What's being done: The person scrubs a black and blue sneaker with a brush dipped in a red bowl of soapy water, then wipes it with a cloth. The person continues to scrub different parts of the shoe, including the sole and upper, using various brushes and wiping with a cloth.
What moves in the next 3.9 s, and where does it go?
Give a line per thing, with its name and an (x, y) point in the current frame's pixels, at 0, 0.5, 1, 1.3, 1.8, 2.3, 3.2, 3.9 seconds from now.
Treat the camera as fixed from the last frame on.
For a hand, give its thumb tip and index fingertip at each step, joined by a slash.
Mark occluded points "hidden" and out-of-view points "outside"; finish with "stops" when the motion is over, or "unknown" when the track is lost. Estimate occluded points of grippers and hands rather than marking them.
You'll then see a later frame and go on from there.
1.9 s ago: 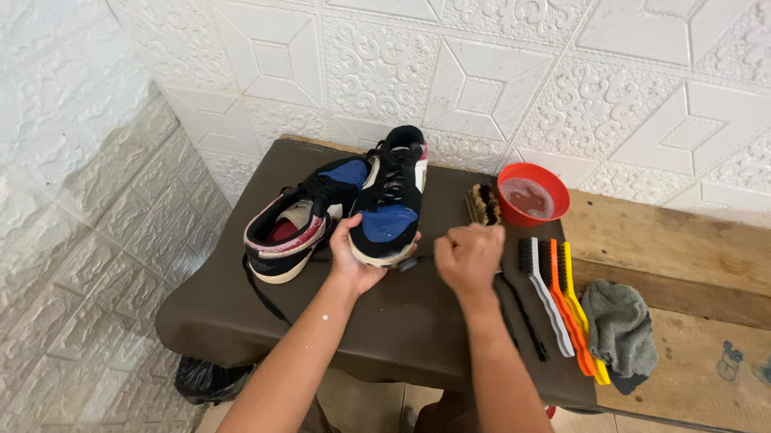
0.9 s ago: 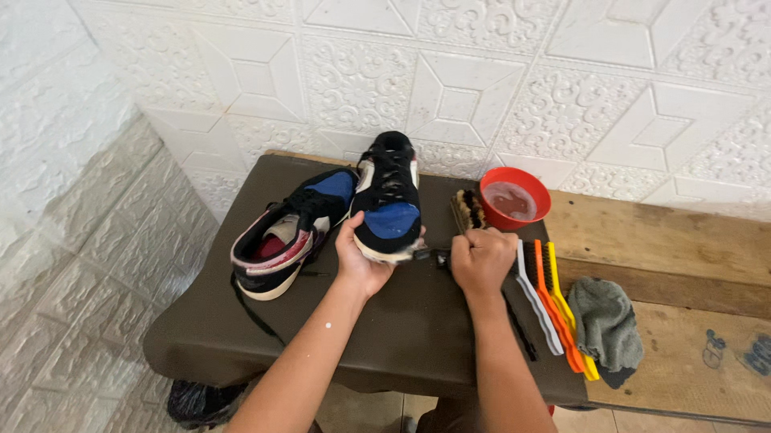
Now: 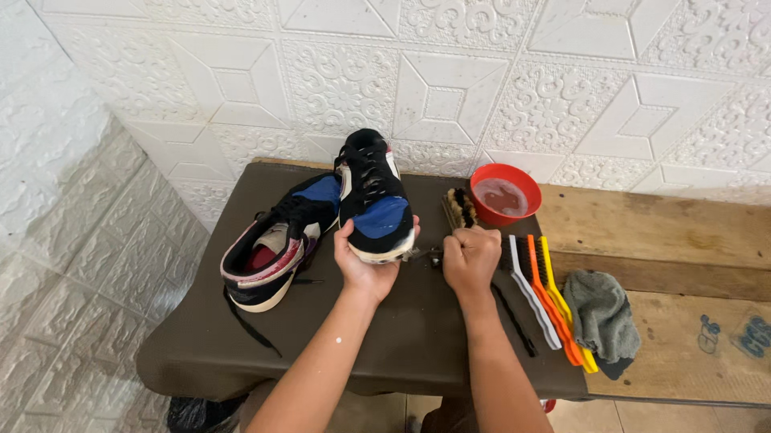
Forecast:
black and blue sneaker: (373, 195) (377, 195) (381, 196) (381, 197) (382, 198) (380, 198) (373, 196) (338, 194)
small black brush: (437, 251) (439, 251) (444, 250) (443, 254) (455, 258) (444, 263) (443, 263) (446, 258)
left hand: (352, 218)/(371, 206) (357, 216)/(376, 206) (364, 222)/(380, 208) (364, 224)/(381, 208) (367, 225)/(384, 209) (365, 223)/(382, 207) (372, 226)/(381, 211) (353, 233)/(359, 212)
right hand: (458, 240)/(463, 264) (456, 235)/(463, 258) (471, 240)/(472, 261) (467, 245)/(468, 263) (482, 248)/(483, 263) (470, 252)/(467, 266) (474, 256)/(470, 278) (478, 252)/(471, 267)

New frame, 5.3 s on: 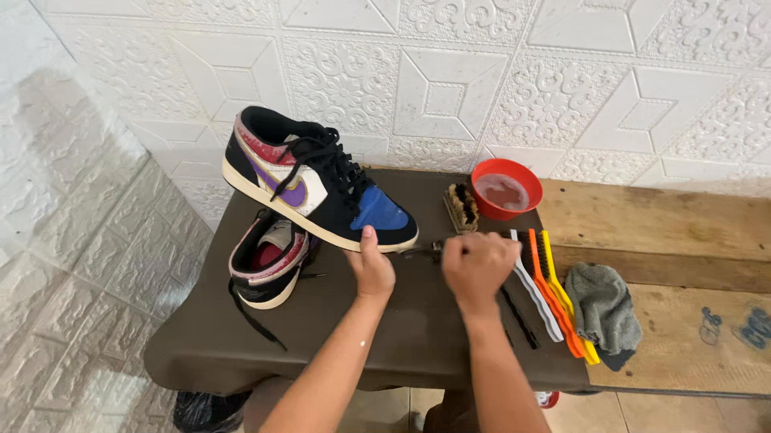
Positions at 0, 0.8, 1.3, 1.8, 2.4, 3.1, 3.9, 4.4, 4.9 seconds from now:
left hand: (371, 230)/(351, 211) (375, 234)/(351, 213) (372, 231)/(348, 212) (365, 232)/(350, 213) (358, 231)/(341, 211) (354, 231)/(341, 211) stops
right hand: (468, 242)/(457, 262) (468, 242)/(459, 264) (463, 246)/(456, 267) (460, 241)/(447, 259) (452, 246)/(447, 266) (468, 241)/(464, 264) (474, 239)/(470, 258) (470, 239)/(467, 261) (467, 240)/(461, 265)

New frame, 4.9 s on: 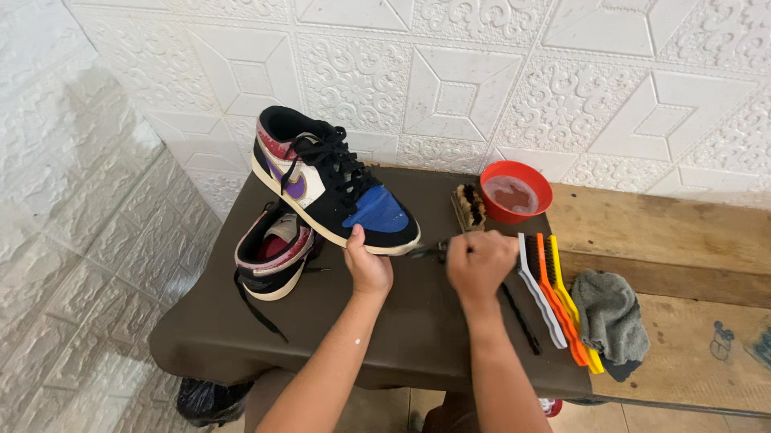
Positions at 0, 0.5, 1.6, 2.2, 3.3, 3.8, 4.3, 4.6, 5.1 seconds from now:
black and blue sneaker: (331, 183) (340, 183) (347, 186) (349, 185) (373, 191) (379, 194) (383, 195) stops
small black brush: (443, 249) (440, 255) (445, 253) (437, 257) (450, 258) (433, 253) (428, 260) (428, 262) (440, 251)
left hand: (356, 230)/(352, 208) (348, 231)/(351, 208) (352, 227)/(363, 204) (352, 226)/(363, 203) (343, 213)/(377, 205) (349, 213)/(376, 205) (355, 210)/(384, 207) (358, 213)/(383, 205) (362, 210)/(387, 201)
right hand: (471, 240)/(464, 264) (465, 239)/(459, 262) (476, 241)/(471, 265) (463, 244)/(460, 270) (462, 241)/(470, 273) (456, 237)/(457, 271) (451, 243)/(449, 270) (453, 244)/(450, 269) (464, 235)/(463, 259)

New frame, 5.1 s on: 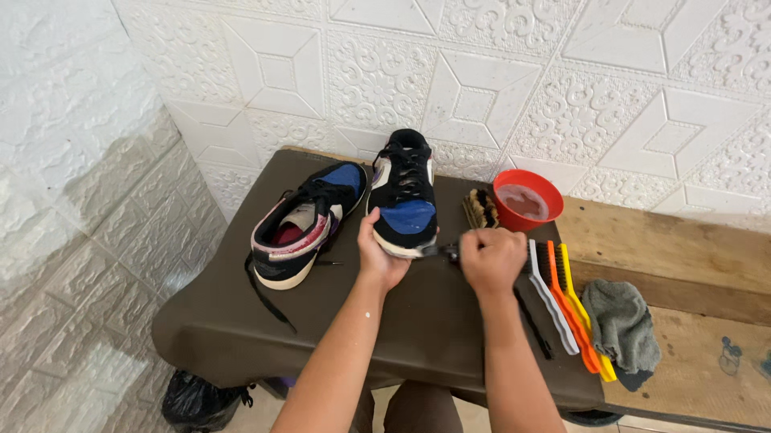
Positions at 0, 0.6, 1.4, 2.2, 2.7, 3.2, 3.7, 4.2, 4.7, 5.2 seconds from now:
right hand: (479, 233)/(478, 257) (473, 235)/(472, 254) (477, 240)/(478, 259) (478, 230)/(481, 254) (482, 237)/(478, 262) (472, 238)/(464, 266) (498, 245)/(490, 266) (479, 242)/(472, 259) (481, 238)/(475, 262) (486, 236)/(489, 260)

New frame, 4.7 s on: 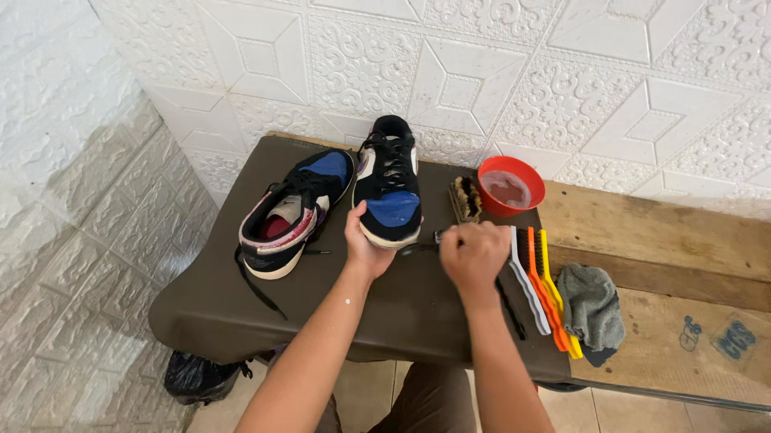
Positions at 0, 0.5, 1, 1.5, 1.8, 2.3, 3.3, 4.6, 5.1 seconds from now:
black and blue sneaker: (387, 182) (388, 182) (387, 181) (386, 181) (386, 179) (393, 184) (392, 182) (343, 156) (330, 148)
small black brush: (435, 247) (447, 243) (445, 239) (440, 242) (447, 236) (438, 241) (453, 248) (435, 240) (433, 240)
left hand: (365, 199)/(388, 190) (368, 201)/(388, 187) (362, 200)/(387, 192) (362, 198)/(386, 193) (363, 198)/(386, 191) (364, 200)/(389, 197) (384, 201)/(396, 194) (377, 212)/(355, 190) (385, 215)/(355, 194)
right hand: (462, 232)/(455, 254) (467, 230)/(468, 252) (466, 224)/(464, 246) (456, 221)/(452, 243) (467, 222)/(467, 247) (454, 223)/(451, 249) (476, 240)/(471, 268) (465, 232)/(454, 258) (464, 229)/(453, 249)

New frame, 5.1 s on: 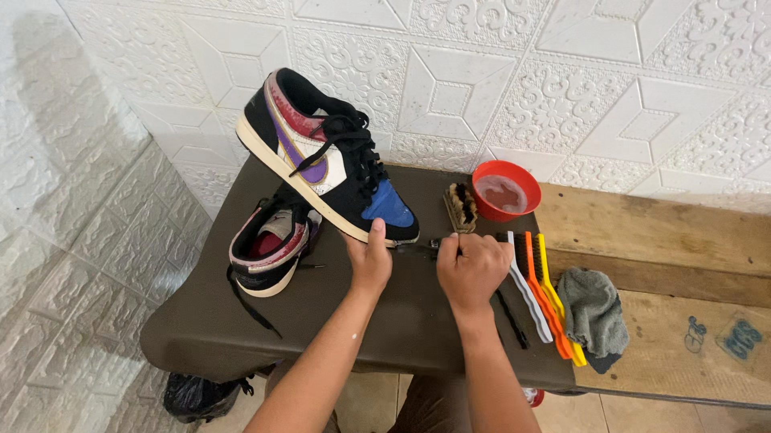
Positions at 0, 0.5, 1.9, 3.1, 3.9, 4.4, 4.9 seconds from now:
black and blue sneaker: (323, 159) (317, 173) (318, 185) (341, 192) (351, 192) (357, 194) (366, 197)
small black brush: (431, 249) (448, 252) (446, 248) (450, 233) (424, 238) (417, 241) (413, 242)
left hand: (381, 225)/(350, 204) (379, 233)/(328, 198) (372, 236)/(338, 194) (311, 233)/(337, 195) (312, 223)/(358, 192) (310, 217)/(390, 191) (354, 210)/(398, 196)
right hand: (462, 236)/(452, 258) (476, 244)/(470, 273) (476, 230)/(471, 269) (473, 214)/(472, 249) (440, 213)/(449, 250) (433, 214)/(437, 247) (432, 217)/(430, 250)

